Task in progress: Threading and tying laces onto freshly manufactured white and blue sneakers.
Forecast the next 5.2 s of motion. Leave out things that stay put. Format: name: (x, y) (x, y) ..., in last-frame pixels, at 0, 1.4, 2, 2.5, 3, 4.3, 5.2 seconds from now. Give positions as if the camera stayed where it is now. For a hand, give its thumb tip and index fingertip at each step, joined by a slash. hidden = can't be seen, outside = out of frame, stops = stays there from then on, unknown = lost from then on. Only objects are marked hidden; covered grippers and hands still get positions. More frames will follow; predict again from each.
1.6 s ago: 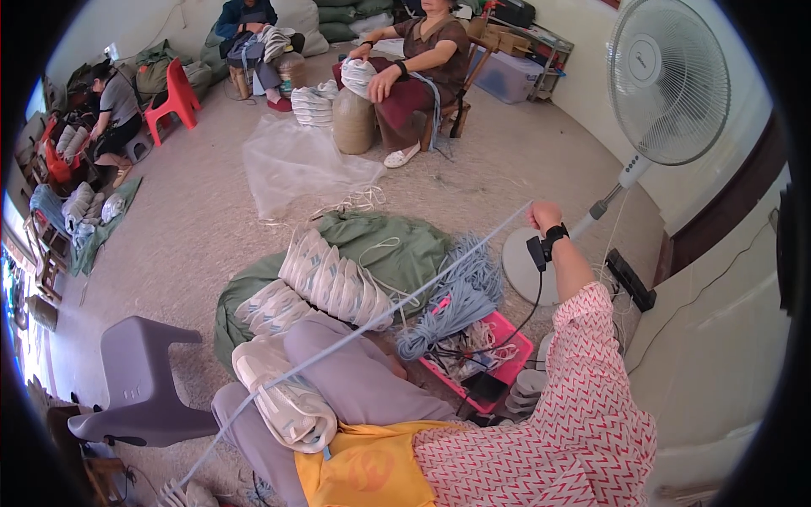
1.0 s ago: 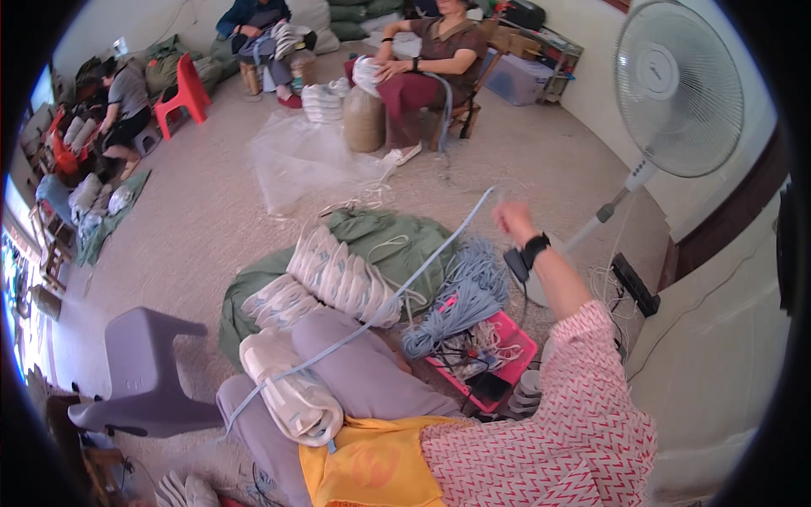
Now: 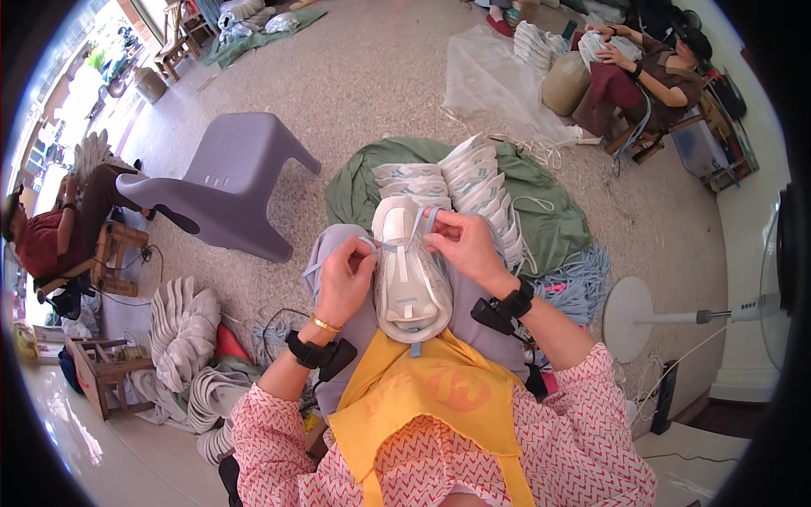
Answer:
left hand: (372, 258)/(368, 257) (381, 245)/(376, 247) (381, 244)/(374, 244) (367, 249)/(360, 250) (370, 244)/(361, 241) (386, 261)/(375, 250) (387, 258)/(384, 245)
right hand: (429, 238)/(422, 217) (425, 240)/(428, 235) (423, 241)/(426, 236) (414, 241)/(417, 237) (414, 240)/(419, 235) (414, 261)/(421, 248) (433, 252)/(432, 245)

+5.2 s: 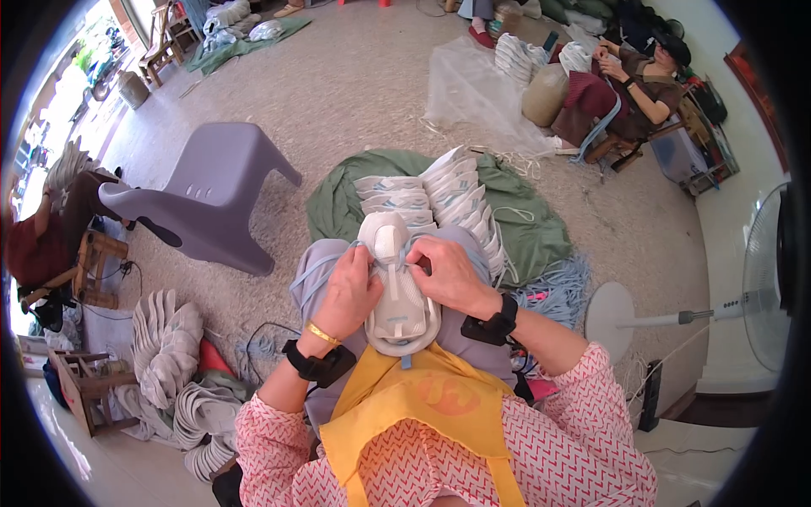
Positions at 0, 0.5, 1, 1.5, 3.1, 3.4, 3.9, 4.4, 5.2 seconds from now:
light blue shoelace: (389, 262) (376, 266) (370, 267) (367, 266) (380, 270) (379, 270) (379, 269) (379, 272) (374, 268)
right hand: (417, 267)/(415, 260) (400, 275)/(401, 272) (400, 271)/(399, 267) (379, 275)/(378, 267) (390, 273)/(394, 261) (389, 273)/(394, 261) (389, 270)/(394, 260) (389, 275)/(390, 270) (387, 278)/(385, 271)

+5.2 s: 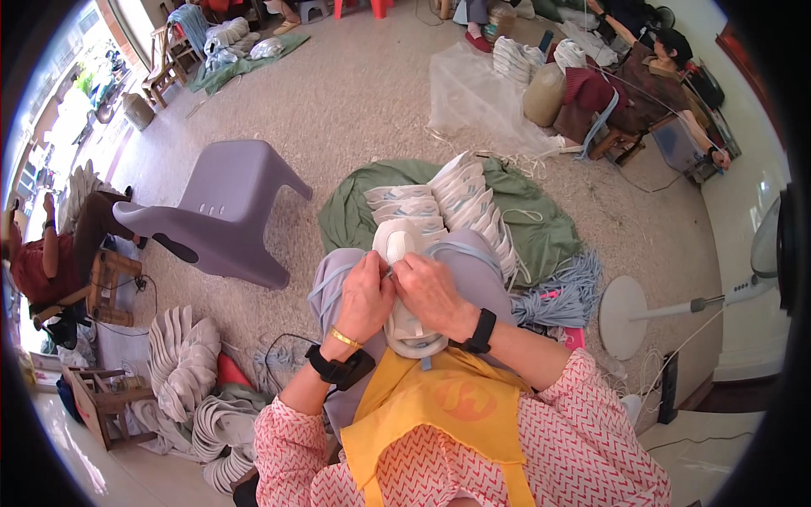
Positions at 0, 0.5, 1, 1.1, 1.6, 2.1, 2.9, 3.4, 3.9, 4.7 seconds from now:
light blue shoelace: (390, 273) (395, 272) (404, 265) (409, 272) (408, 250) (435, 229) (440, 212) (436, 218) (437, 234) (396, 306)
white sneaker upper: (407, 289) (409, 289) (414, 289) (414, 288) (427, 298) (427, 298) (427, 298) (427, 298) (427, 298) (412, 293)
left hand: (384, 277)/(382, 270) (386, 279)/(384, 272) (384, 278)/(382, 272) (384, 279)/(383, 274) (413, 260)/(412, 246) (440, 251)/(436, 233) (448, 227)/(462, 236) (451, 237)/(460, 248) (443, 242)/(450, 249) (406, 281)/(393, 255)
right hand: (403, 282)/(402, 275) (407, 282)/(410, 277) (421, 286)/(423, 286) (429, 297)/(432, 295) (458, 235)/(448, 227) (480, 232)/(473, 223) (453, 178)/(442, 175) (456, 214)/(442, 202) (448, 224)/(439, 220) outside

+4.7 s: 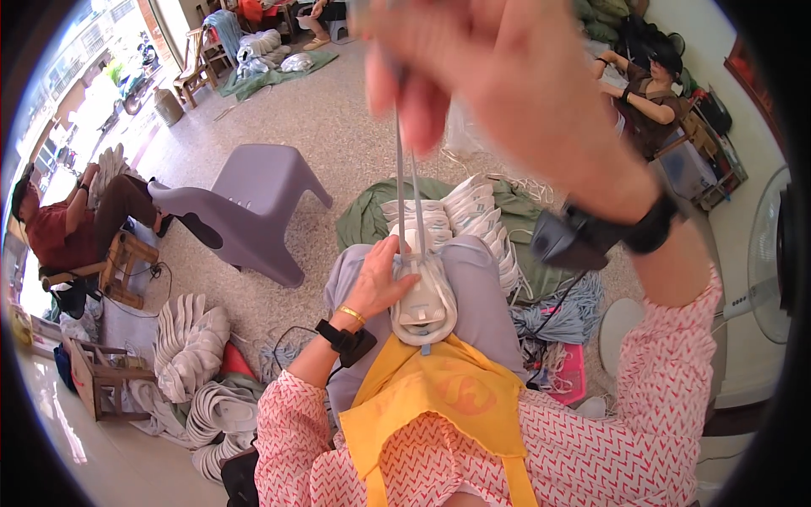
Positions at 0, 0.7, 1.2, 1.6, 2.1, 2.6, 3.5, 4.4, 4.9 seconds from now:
light blue shoelace: (408, 203) (458, 197) (465, 262) (418, 298) (421, 304) (417, 274) stops
left hand: (416, 276)/(407, 251) (415, 246)/(418, 241) (408, 272)/(401, 267) (369, 299)/(367, 293) (329, 312)/(324, 307) (296, 306)/(293, 313) (398, 265)/(398, 259) (408, 271)/(404, 262) (405, 272)/(398, 269)

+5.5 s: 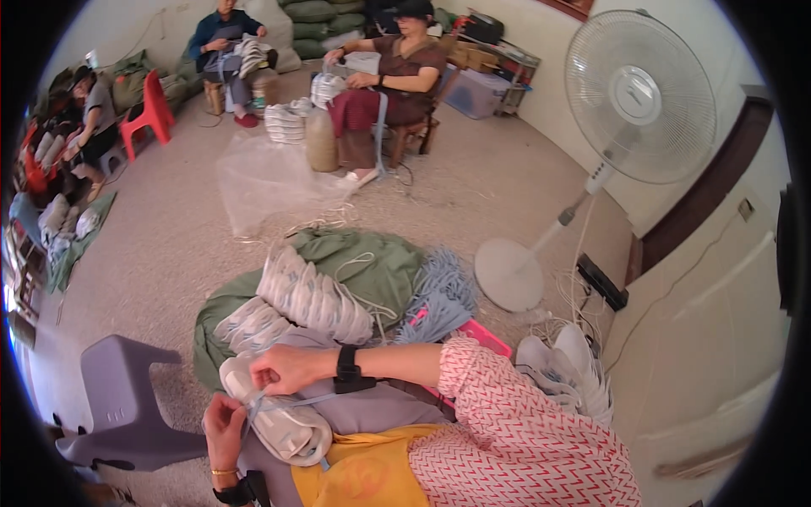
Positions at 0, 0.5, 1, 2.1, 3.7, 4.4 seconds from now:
light blue shoelace: (257, 403) (261, 396) (274, 398) (274, 395) (269, 395) (280, 393)
left hand: (243, 409)/(238, 409) (245, 403)/(238, 404) (260, 400)/(255, 400) (254, 400)/(249, 399) (250, 403)/(243, 403) (263, 398)/(258, 399)
right hand: (270, 391)/(265, 384) (274, 390)/(268, 382) (469, 304)/(459, 287) (486, 331)/(476, 329) (587, 332)/(597, 327) (332, 379)/(313, 359)

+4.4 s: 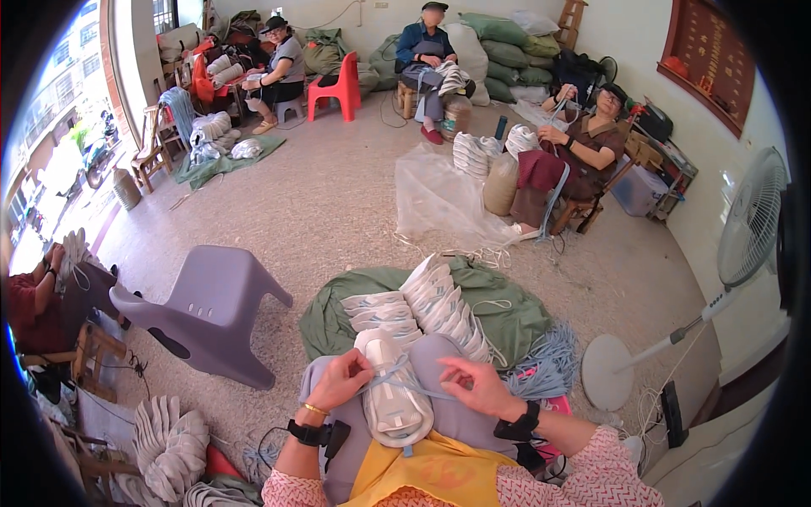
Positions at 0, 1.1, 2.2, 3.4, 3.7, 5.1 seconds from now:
left hand: (374, 373)/(368, 371) (359, 365)/(353, 366) stops
right hand: (449, 383)/(442, 360) (427, 386)/(422, 372) stops

